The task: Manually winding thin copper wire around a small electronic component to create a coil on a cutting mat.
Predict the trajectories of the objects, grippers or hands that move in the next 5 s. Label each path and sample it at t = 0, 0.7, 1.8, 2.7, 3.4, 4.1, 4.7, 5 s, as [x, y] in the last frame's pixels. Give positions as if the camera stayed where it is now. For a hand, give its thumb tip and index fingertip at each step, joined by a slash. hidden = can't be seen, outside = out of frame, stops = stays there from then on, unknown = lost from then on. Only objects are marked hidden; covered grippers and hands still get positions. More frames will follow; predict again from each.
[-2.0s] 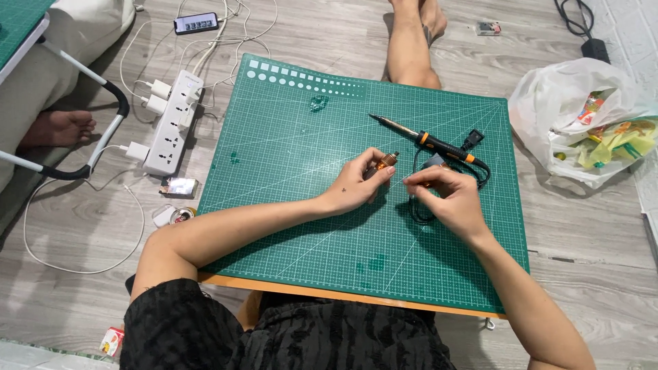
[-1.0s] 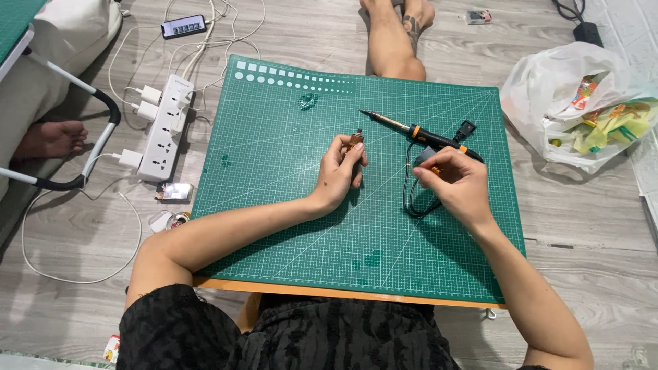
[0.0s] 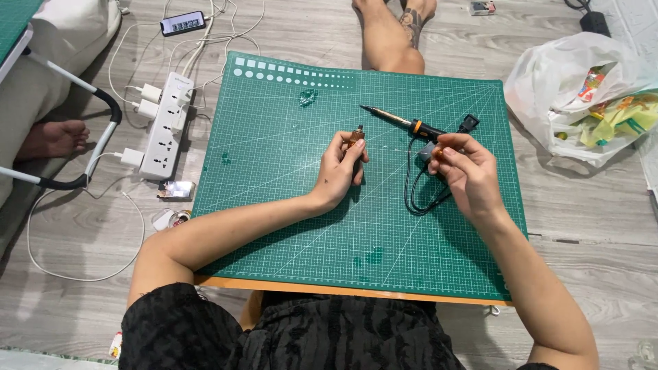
dark cylindrical component with copper winding: [356, 140] [354, 139] [351, 137] [360, 140] [375, 178] [392, 208] [383, 186] [384, 175]
small bundle of thin copper wire: [439, 153] hidden [470, 153] [446, 167] hidden hidden hidden [416, 196]
left hand: [358, 140]/[363, 141] [357, 139]/[361, 140] [354, 138]/[358, 140] [364, 143]/[367, 143] [389, 183]/[386, 170] [387, 205]/[395, 197] [384, 194]/[385, 171] [386, 185]/[384, 166]
right hand: [446, 147]/[442, 138] [426, 156]/[434, 147] [482, 156]/[481, 144] [420, 160]/[421, 149] [399, 189]/[391, 186] [398, 186]/[401, 183] [393, 185]/[393, 185] [397, 183]/[388, 180]

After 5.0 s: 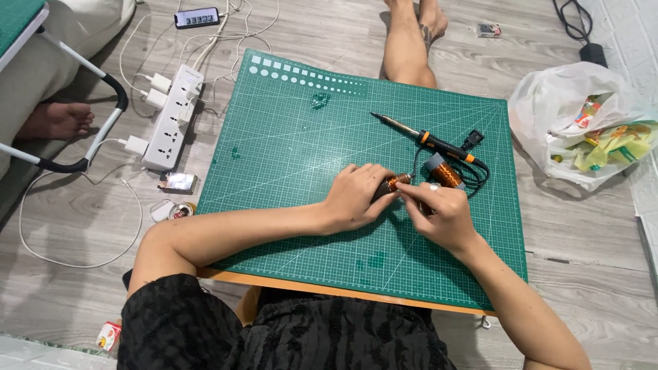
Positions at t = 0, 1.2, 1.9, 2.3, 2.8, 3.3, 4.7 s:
dark cylindrical component with copper winding: [393, 184] [402, 203] [394, 179] [411, 213] [407, 218] [395, 198] [402, 200]
left hand: [395, 194]/[394, 175] [400, 213]/[401, 191] [398, 189]/[398, 164] [407, 218]/[414, 203] [404, 227]/[410, 210] [401, 209]/[397, 187] [404, 210]/[406, 177]
right hand: [407, 193]/[398, 189] [416, 188]/[429, 192] [415, 188]/[406, 189] [416, 198]/[407, 194] [418, 186]/[419, 184] [409, 196]/[410, 197] [416, 192]/[417, 191]

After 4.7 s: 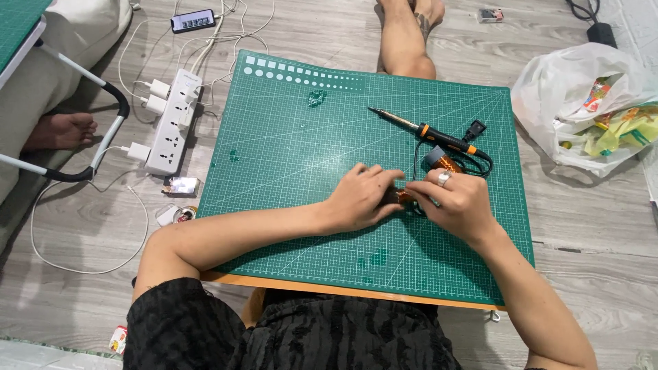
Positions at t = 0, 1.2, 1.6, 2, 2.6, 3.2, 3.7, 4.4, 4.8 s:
dark cylindrical component with copper winding: [399, 195] [401, 198] [392, 186] [390, 171] [386, 161] [377, 162] [370, 146] [399, 210] [393, 197]
small bundle of thin copper wire: hidden hidden hidden [425, 198] [412, 188] [421, 185] [425, 202] [430, 187] [431, 195]
left hand: [401, 206]/[402, 171] [403, 207]/[406, 186] [394, 197]/[392, 171] [396, 180]/[391, 163] [391, 165]/[391, 157] [395, 169]/[387, 165] [382, 152]/[379, 152] [399, 221]/[397, 200] [400, 211]/[395, 186]
right hand: [412, 186]/[413, 185] [418, 180]/[420, 178] [403, 184]/[409, 184] [406, 182]/[399, 174] [404, 183]/[399, 174] [409, 181]/[400, 168] [401, 189]/[395, 190] [414, 181]/[411, 179] [400, 196]/[401, 198]

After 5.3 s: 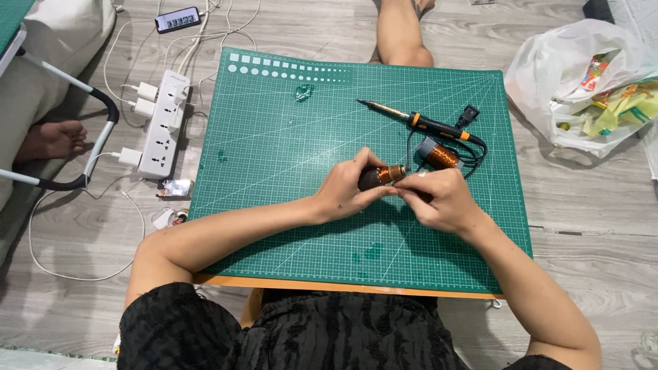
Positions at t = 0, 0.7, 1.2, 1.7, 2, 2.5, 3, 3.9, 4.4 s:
dark cylindrical component with copper winding: [382, 176] [387, 197] [381, 186] [381, 171] [374, 160] [384, 191] [391, 210] [386, 192] [380, 173]
small bundle of thin copper wire: [424, 196] hidden hidden [415, 201] [420, 191] [425, 182] hidden hidden [417, 198]
left hand: [395, 190]/[381, 166] [389, 207]/[386, 185] [387, 195]/[383, 174] [394, 188]/[380, 163] [390, 173]/[374, 154] [392, 201]/[385, 182] [396, 224]/[392, 200] [386, 205]/[380, 182] [392, 188]/[383, 155]
right hand: [403, 188]/[395, 193] [397, 185]/[395, 184] [396, 187]/[395, 188] [399, 185]/[392, 183] [402, 177]/[394, 177] [405, 173]/[400, 171] [401, 181]/[401, 183] [388, 198]/[391, 198] [395, 184]/[390, 189]

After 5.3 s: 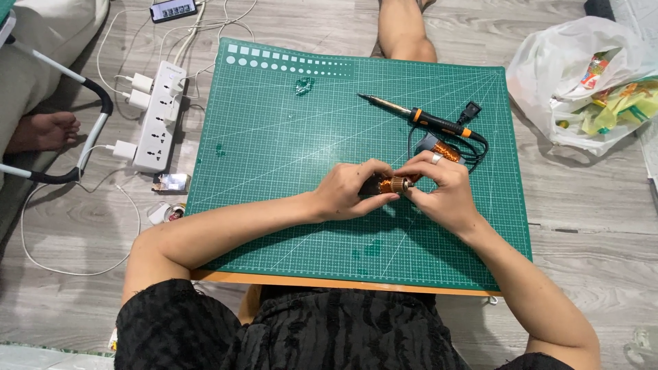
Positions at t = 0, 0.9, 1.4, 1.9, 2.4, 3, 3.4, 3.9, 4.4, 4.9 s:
dark cylindrical component with copper winding: [385, 185] [390, 206] [392, 219] [392, 194] [390, 186] [385, 184] [384, 170] stops
small bundle of thin copper wire: [413, 179] hidden hidden hidden hidden hidden [413, 184] [411, 168] [398, 183] [394, 192]
left hand: [394, 194]/[392, 172] [393, 217]/[393, 192] [390, 225]/[391, 206] [393, 206]/[386, 186] [393, 198]/[393, 174] [390, 192]/[387, 179] [390, 181]/[382, 162] [389, 170]/[380, 159] [389, 173]/[381, 159] [387, 176]/[379, 150]
right hand: [403, 182]/[396, 176] [414, 164]/[407, 167] [411, 169]/[400, 173] [411, 176]/[402, 177] [407, 173]/[401, 175] [399, 185]/[394, 184] [393, 185]/[396, 185] [399, 176]/[400, 160] [403, 185]/[394, 176] [400, 189]/[389, 190]

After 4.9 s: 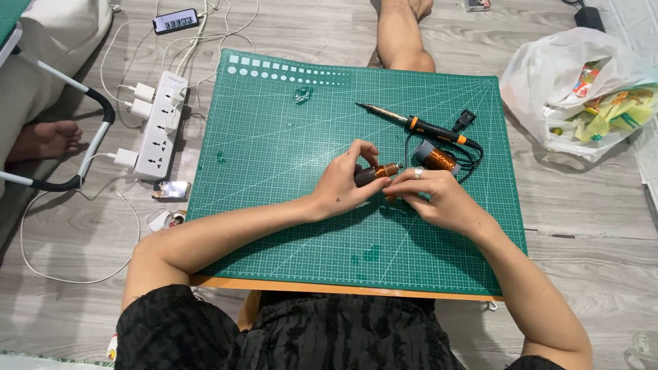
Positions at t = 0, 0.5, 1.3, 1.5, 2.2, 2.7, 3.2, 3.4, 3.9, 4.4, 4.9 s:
dark cylindrical component with copper winding: [378, 173] [379, 173] [375, 171] [374, 171] [376, 173] [376, 169] [374, 161] stops
small bundle of thin copper wire: [392, 196] [389, 198] [385, 188] [411, 185] [402, 182] [401, 175] [402, 169] [401, 168] [407, 169] stops
left hand: [385, 180]/[377, 155] [382, 182]/[380, 143] [381, 174]/[388, 160] [383, 175]/[388, 160] [390, 179]/[391, 165] [388, 173]/[388, 163] [384, 162]/[386, 156] stops
right hand: [398, 193]/[386, 194] [392, 204]/[385, 196] [386, 192]/[386, 186] [387, 187]/[391, 182] [388, 187]/[401, 186] [395, 184]/[408, 181] [400, 179]/[404, 162] [400, 179]/[405, 163] [397, 176]/[406, 161] stops

